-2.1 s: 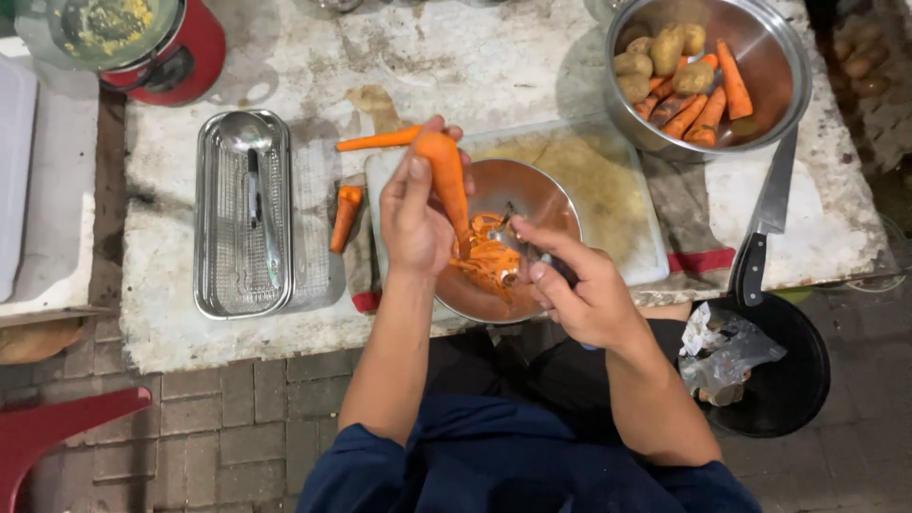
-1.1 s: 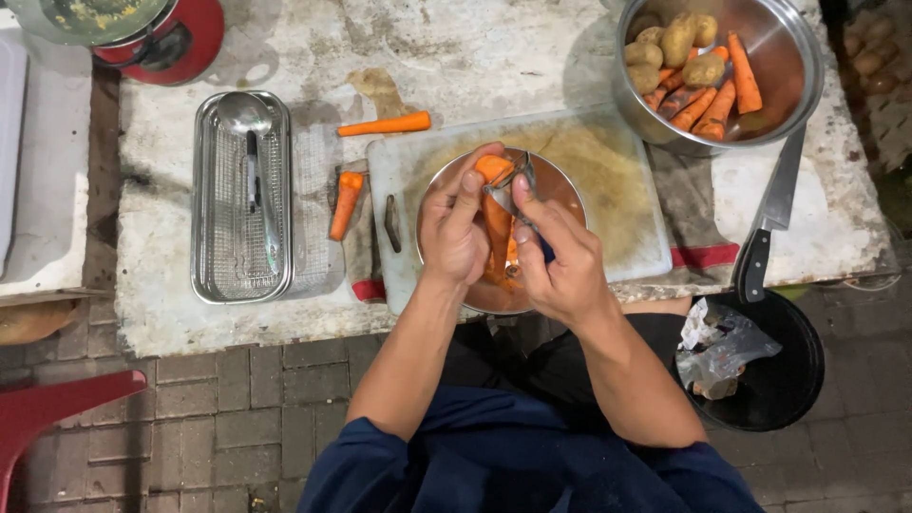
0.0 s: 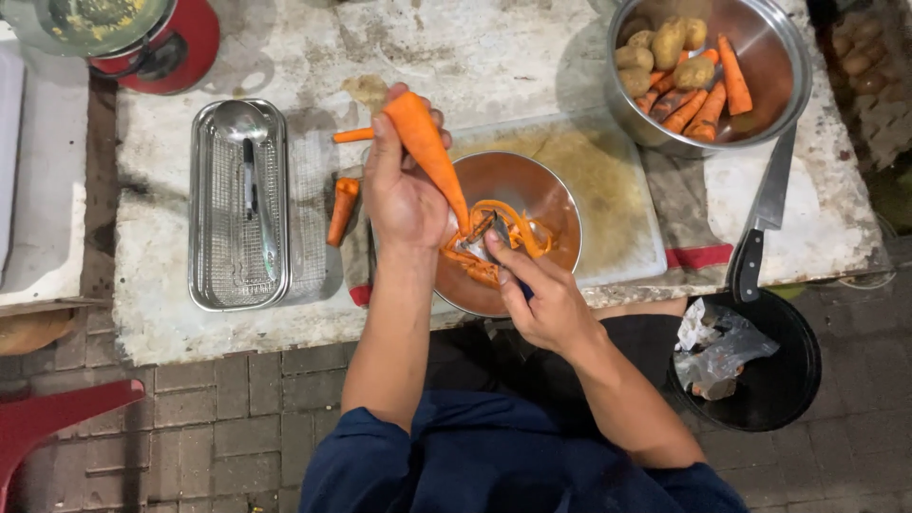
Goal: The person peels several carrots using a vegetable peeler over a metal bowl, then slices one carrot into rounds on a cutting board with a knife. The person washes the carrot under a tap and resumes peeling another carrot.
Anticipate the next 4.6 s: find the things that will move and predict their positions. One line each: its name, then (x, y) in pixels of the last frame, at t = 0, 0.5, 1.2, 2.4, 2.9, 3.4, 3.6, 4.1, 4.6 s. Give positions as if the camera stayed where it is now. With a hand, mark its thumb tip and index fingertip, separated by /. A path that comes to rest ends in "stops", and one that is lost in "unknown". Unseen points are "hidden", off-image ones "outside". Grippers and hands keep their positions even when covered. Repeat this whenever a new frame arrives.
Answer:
long tapered carrot: (428, 151) (460, 188) (466, 197) (428, 160) (468, 204) (473, 207) (482, 207) (461, 155) (442, 175)
blue-handled vegetable peeler: (504, 256) (531, 218) (509, 206) (509, 259) (505, 215) (509, 206) (505, 206) (500, 256) (528, 247)
left hand: (376, 119)/(404, 93) (433, 150)/(448, 120) (464, 174)/(465, 133) (392, 128)/(400, 91) (454, 178)/(460, 143) (468, 172)/(472, 142) (471, 163)/(474, 136) (433, 119)/(444, 93) (409, 141)/(427, 105)
right hand: (506, 273)/(493, 238) (533, 226)/(521, 186) (514, 219)/(501, 181) (512, 271)/(501, 234) (504, 223)/(486, 184) (510, 217)/(494, 177) (507, 221)/(492, 186) (505, 261)/(489, 226) (528, 261)/(520, 221)

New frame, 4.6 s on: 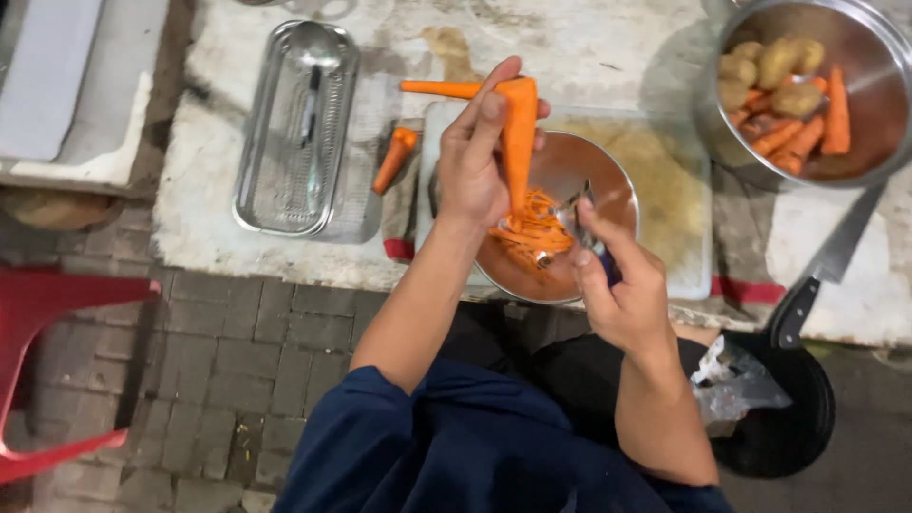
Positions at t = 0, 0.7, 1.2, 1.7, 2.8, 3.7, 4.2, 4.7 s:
long tapered carrot: (517, 143) (522, 178) (507, 137) (526, 143) (398, 137) (438, 90) stops
short thick carrot: (395, 158) (395, 158) (395, 158) (395, 158) (395, 158) (395, 158) (395, 158) (410, 135)
blue-handled vegetable peeler: (587, 237) (556, 209) (576, 218) (553, 222) (608, 247) (592, 240) (675, 267) (661, 266)
left hand: (497, 98)/(519, 67) (521, 143)/(527, 109) (485, 104)/(486, 73) (506, 106)/(516, 79) (353, 81)/(379, 80) (427, 80)/(406, 81) (392, 116)/(387, 111) (419, 151)/(402, 127)
right hand: (583, 251)/(586, 208) (552, 207)/(546, 165) (568, 224)/(569, 179) (551, 231)/(548, 189) (596, 258)/(599, 198) (573, 254)/(592, 198) (684, 230)/(702, 197) (668, 257)/(697, 206)

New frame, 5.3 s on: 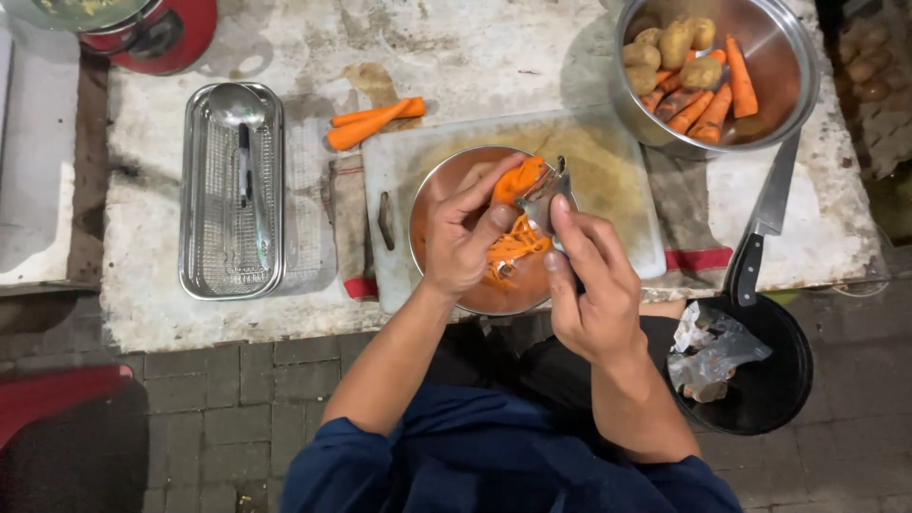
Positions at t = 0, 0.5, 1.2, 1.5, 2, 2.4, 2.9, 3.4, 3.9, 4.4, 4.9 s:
short thick carrot: (516, 185) (506, 181) (490, 160) (465, 157) (468, 176) (476, 196) (464, 168) (442, 153) (466, 197) (458, 170) (427, 157)
blue-handled vegetable peeler: (550, 217) (536, 206) (507, 217) (491, 238) (543, 225) (515, 207) (494, 225) (503, 257) (502, 206) (479, 219) (497, 259)
left hand: (513, 209)/(516, 156) (494, 193)/(507, 158) (472, 160)/(484, 134) (434, 152)/(462, 145) (437, 164)/(472, 165) (467, 187)/(484, 159) (435, 156)/(470, 155) (405, 134)/(447, 126) (443, 172)/(456, 162) (432, 161)/(456, 159) (391, 131)/(433, 120)
right hand: (555, 249)/(557, 203) (545, 245)/(540, 200) (521, 251)/(509, 210) (509, 268)/(496, 229) (544, 238)/(535, 194) (528, 235)/(514, 191) (508, 249)/(495, 209) (509, 274)/(491, 237) (504, 220)/(491, 176) (492, 248)/(478, 211) (500, 275)/(482, 239)

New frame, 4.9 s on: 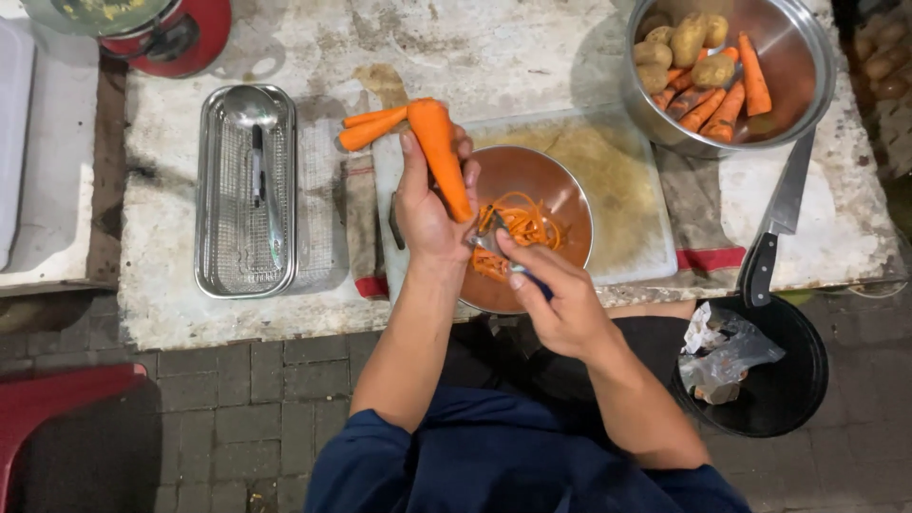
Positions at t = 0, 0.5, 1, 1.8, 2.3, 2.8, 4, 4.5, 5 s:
short thick carrot: (440, 155) (479, 201) (449, 167) (472, 187) (454, 168) (460, 179) (477, 184) (448, 169) (478, 192)
blue-handled vegetable peeler: (509, 256) (505, 194) (485, 235) (506, 216) (499, 249) (512, 222) (507, 215) (517, 268) (518, 202)
left hand: (405, 130)/(446, 118) (453, 178)/(479, 189) (416, 143)/(454, 151) (449, 158)/(473, 150) (419, 146)/(448, 120) (431, 164)/(461, 155) (447, 159)/(478, 155) (410, 143)/(445, 121) (452, 167)/(466, 130)
right hand: (512, 273)/(494, 237) (515, 226)/(501, 182) (502, 262)/(488, 228) (508, 232)/(497, 195) (512, 278)/(496, 246) (510, 230)/(495, 194) (519, 240)/(500, 209) (523, 279)/(505, 247) (522, 218)/(507, 179)

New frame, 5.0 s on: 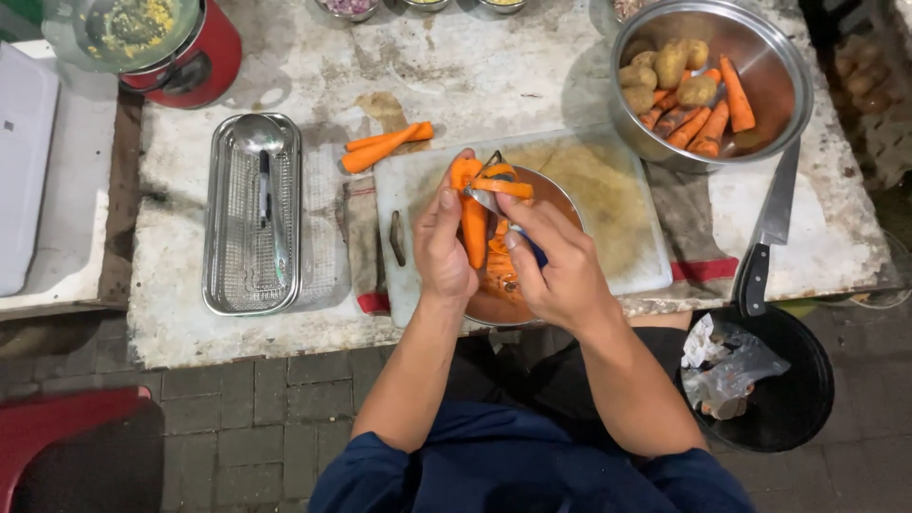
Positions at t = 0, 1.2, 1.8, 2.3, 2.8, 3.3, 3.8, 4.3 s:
short thick carrot: (472, 209) (478, 200) (485, 210) (457, 176) (453, 192) (472, 243) (430, 249) (363, 248)
blue-handled vegetable peeler: (509, 218) (546, 235) (502, 224) (500, 271) (523, 245) (409, 216) stops
small metal bowl: (503, 245) (503, 245) (503, 245) (503, 245) (503, 245) (503, 245) (503, 245) (367, 234)
left hand: (446, 186)/(459, 152) (456, 174)/(467, 145) (466, 182)/(476, 158) (428, 145)/(445, 121) (429, 154)/(419, 142) (478, 252)/(464, 228) (429, 263)/(400, 239) (358, 264)/(346, 242)
right hand: (512, 233)/(497, 197) (544, 241)/(535, 207) (508, 250)/(497, 215) (500, 284)/(486, 254) (538, 270)/(530, 241) (627, 337)/(616, 342) (642, 273)/(665, 238) (400, 269)/(444, 226)

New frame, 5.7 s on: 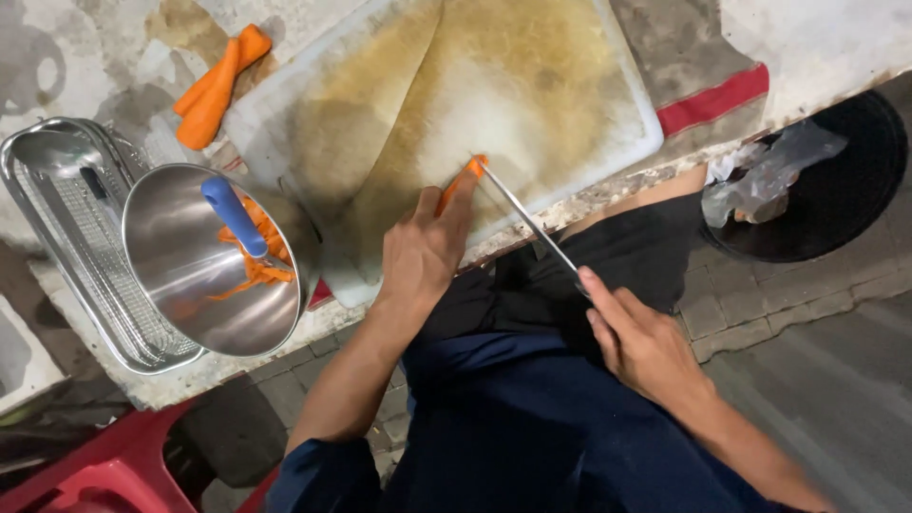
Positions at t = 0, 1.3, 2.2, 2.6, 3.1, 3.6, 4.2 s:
short thick carrot: (457, 185) (435, 210) (426, 222) (433, 211) (433, 213) (433, 215) (434, 207)
black-handled kitchen knife: (546, 239) (532, 258) (534, 240) (528, 265) (508, 252) (525, 254) (507, 261)
left hand: (463, 203)/(476, 172) (446, 217)/(448, 203) (422, 233)/(424, 220) (445, 217)/(447, 205) (446, 212)/(448, 202) (433, 218)/(434, 209) (440, 220)/(442, 204)
right hand: (595, 317)/(583, 277) (595, 329)/(577, 288) (595, 316)/(579, 268) (592, 335)/(572, 293) (572, 311)/(542, 272) (591, 321)/(566, 282) (574, 327)/(549, 286)

